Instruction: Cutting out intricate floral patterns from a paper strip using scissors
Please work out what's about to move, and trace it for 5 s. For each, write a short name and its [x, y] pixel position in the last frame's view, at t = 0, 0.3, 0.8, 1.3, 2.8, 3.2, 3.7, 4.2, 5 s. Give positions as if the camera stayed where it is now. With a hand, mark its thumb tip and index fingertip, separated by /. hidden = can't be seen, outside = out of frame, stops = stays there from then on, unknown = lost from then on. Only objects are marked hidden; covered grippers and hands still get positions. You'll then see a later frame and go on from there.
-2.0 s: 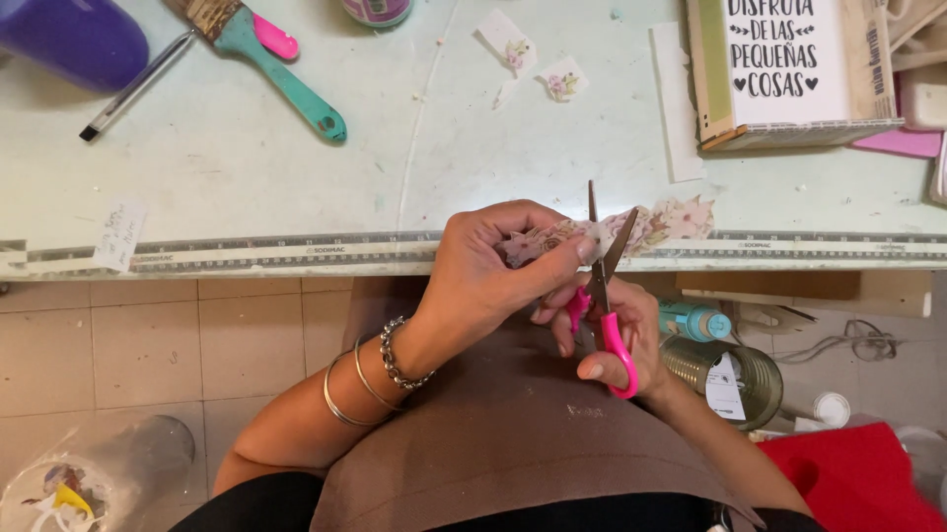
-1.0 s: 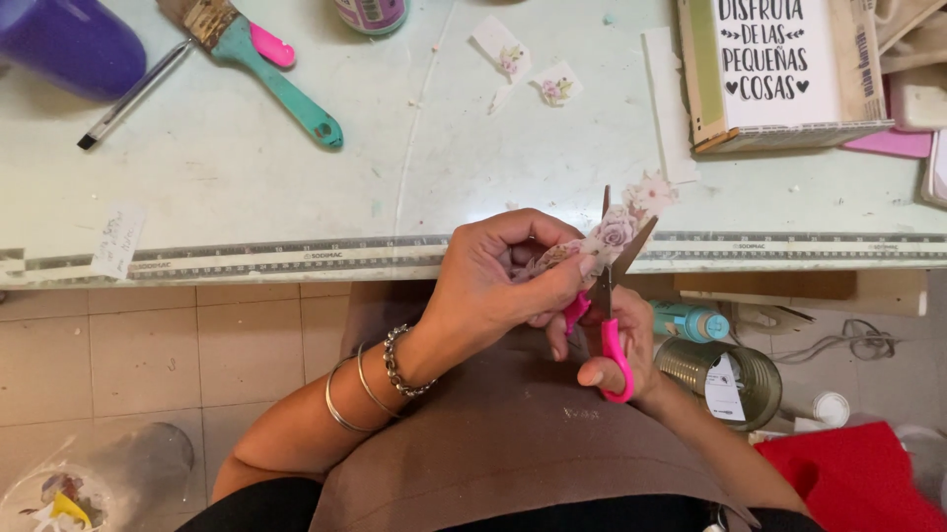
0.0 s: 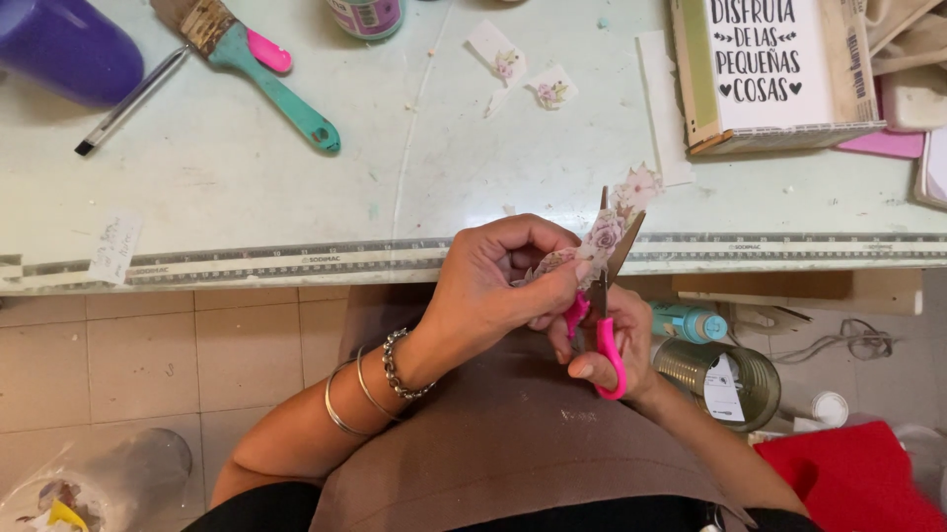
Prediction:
pink-handled scissors: [601, 290] [594, 293] [579, 292] [596, 287] [592, 292] [598, 292] stops
floral paper strip: [595, 245] [584, 249] [567, 237] [581, 241] [579, 249] [581, 256] [588, 277] [590, 279] [597, 273]
left hand: [585, 268]/[570, 280] [572, 273]/[568, 274] [563, 257]/[546, 266] [582, 254]/[561, 265] [582, 262]/[561, 257] [587, 262]/[565, 263] [586, 261]/[572, 271] [584, 260]/[576, 271] [588, 264]/[579, 277]
right hand: [572, 370]/[548, 325] [560, 370]/[543, 327] [551, 365]/[536, 321] [583, 371]/[550, 312] [580, 375]/[550, 320] [578, 376]/[554, 314] [578, 371]/[557, 315] [574, 369]/[545, 311] [574, 367]/[559, 352]

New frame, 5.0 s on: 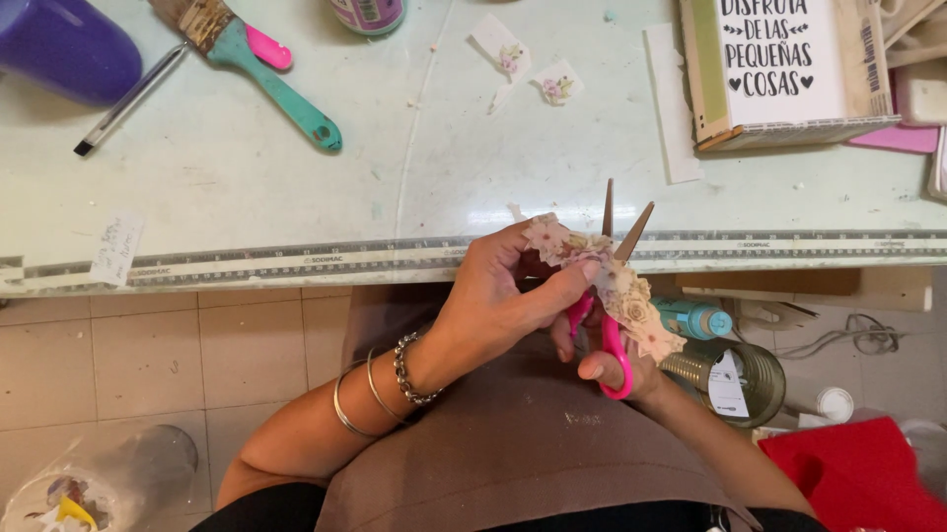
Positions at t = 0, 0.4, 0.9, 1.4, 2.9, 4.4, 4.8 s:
floral paper strip: [605, 276] [609, 277] [599, 271] [587, 267] [594, 274] [601, 282] [594, 283]
left hand: [596, 267]/[587, 281] [594, 268]/[572, 283] [589, 258]/[571, 277] [579, 254]/[569, 269] [584, 266]/[576, 267] [589, 275]/[592, 274] [579, 272]/[584, 271]
right hand: [581, 370]/[565, 353] [577, 368]/[568, 357] [558, 358]/[555, 322] [575, 370]/[554, 313] [563, 373]/[559, 327] [581, 385]/[554, 340] [567, 388]/[557, 357]

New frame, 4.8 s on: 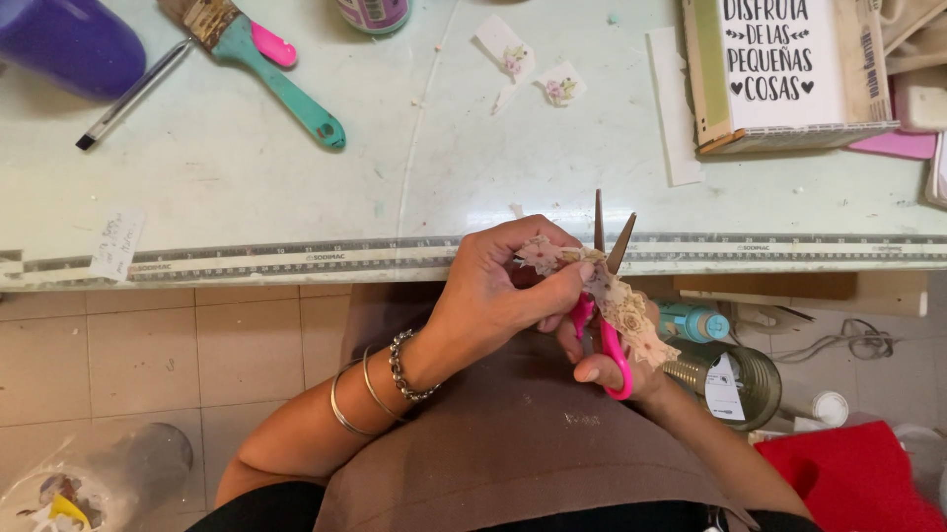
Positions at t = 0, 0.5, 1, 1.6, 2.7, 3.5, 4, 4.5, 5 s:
floral paper strip: [599, 282] [600, 284] [610, 284] [629, 286] [597, 279] [588, 275] [556, 279] [562, 243] [568, 245]
left hand: [585, 271]/[590, 271] [581, 274]/[586, 270] [588, 274]/[593, 273] [605, 290]/[596, 290] [582, 274]/[580, 274] [576, 268]/[573, 265] [552, 252]/[554, 229] [580, 251]/[549, 206] [579, 251]/[557, 195]
right hand: [570, 388]/[559, 358] [562, 378]/[564, 356] [555, 372]/[561, 358] [571, 365]/[573, 329] [556, 366]/[564, 350] [547, 366]/[554, 317] [570, 368]/[559, 309] [560, 381]/[544, 301] [558, 367]/[551, 304]

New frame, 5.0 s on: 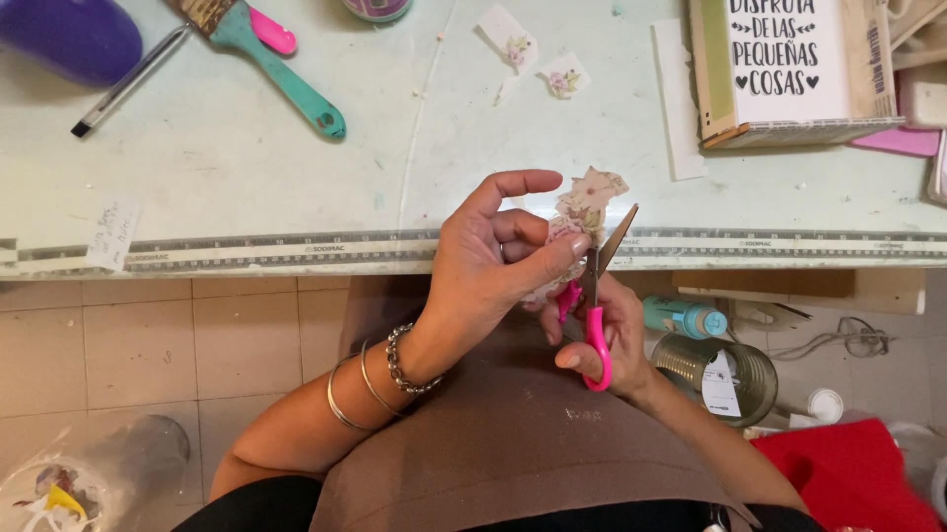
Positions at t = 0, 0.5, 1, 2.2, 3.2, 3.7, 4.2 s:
pink-handled scissors: [593, 281] [595, 279] [595, 278] [598, 278] [596, 279] [605, 278] [614, 275]
floral paper strip: [571, 238] [573, 239] [571, 238] [575, 238] [575, 237] [579, 245] [600, 273]
left hand: [582, 244]/[561, 188] [581, 245]/[565, 177] [581, 245]/[563, 177] [578, 243]/[571, 206] [581, 246]/[569, 228] [589, 248]/[570, 244] [601, 261]/[592, 258]
right hand: [560, 361]/[553, 298] [564, 358]/[557, 301] [561, 358]/[550, 310] [587, 366]/[547, 314] [575, 363]/[550, 311] [580, 361]/[559, 307] [585, 358]/[571, 309]

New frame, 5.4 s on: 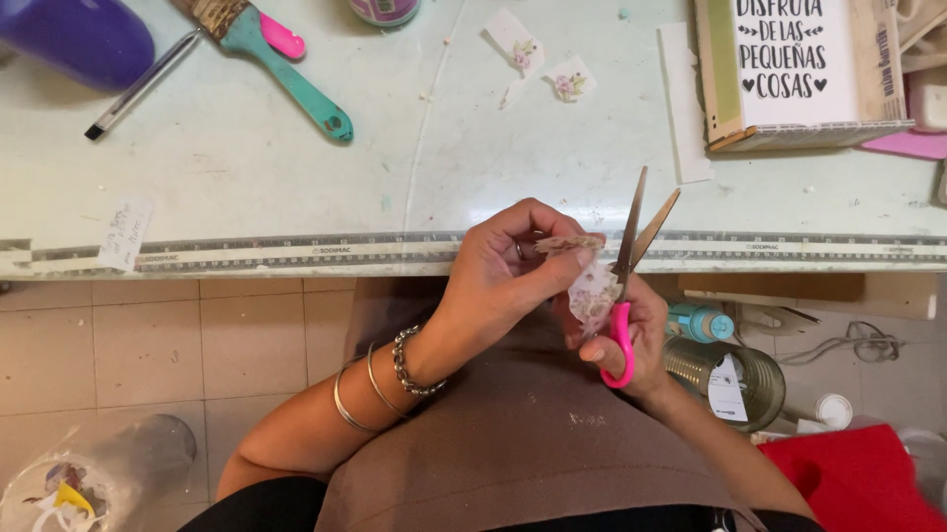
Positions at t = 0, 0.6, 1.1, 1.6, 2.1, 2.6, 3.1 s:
pink-handled scissors: [620, 276] [594, 287] [591, 290] [589, 290] [589, 291] [594, 290] [706, 228]
floral paper strip: [589, 278] [562, 252] [555, 256] [556, 254] [555, 253] [558, 252] [515, 244]
left hand: [586, 255]/[570, 253] [572, 261]/[544, 224] [564, 261]/[534, 227] [560, 269]/[534, 232] [558, 267]/[535, 233] [562, 271]/[541, 233] [529, 239]/[526, 239]
right hand: [585, 351]/[584, 311] [575, 371]/[553, 305] [582, 379]/[558, 321] [583, 377]/[552, 326] [573, 376]/[552, 320] [575, 376]/[549, 312] [670, 277]/[702, 283]

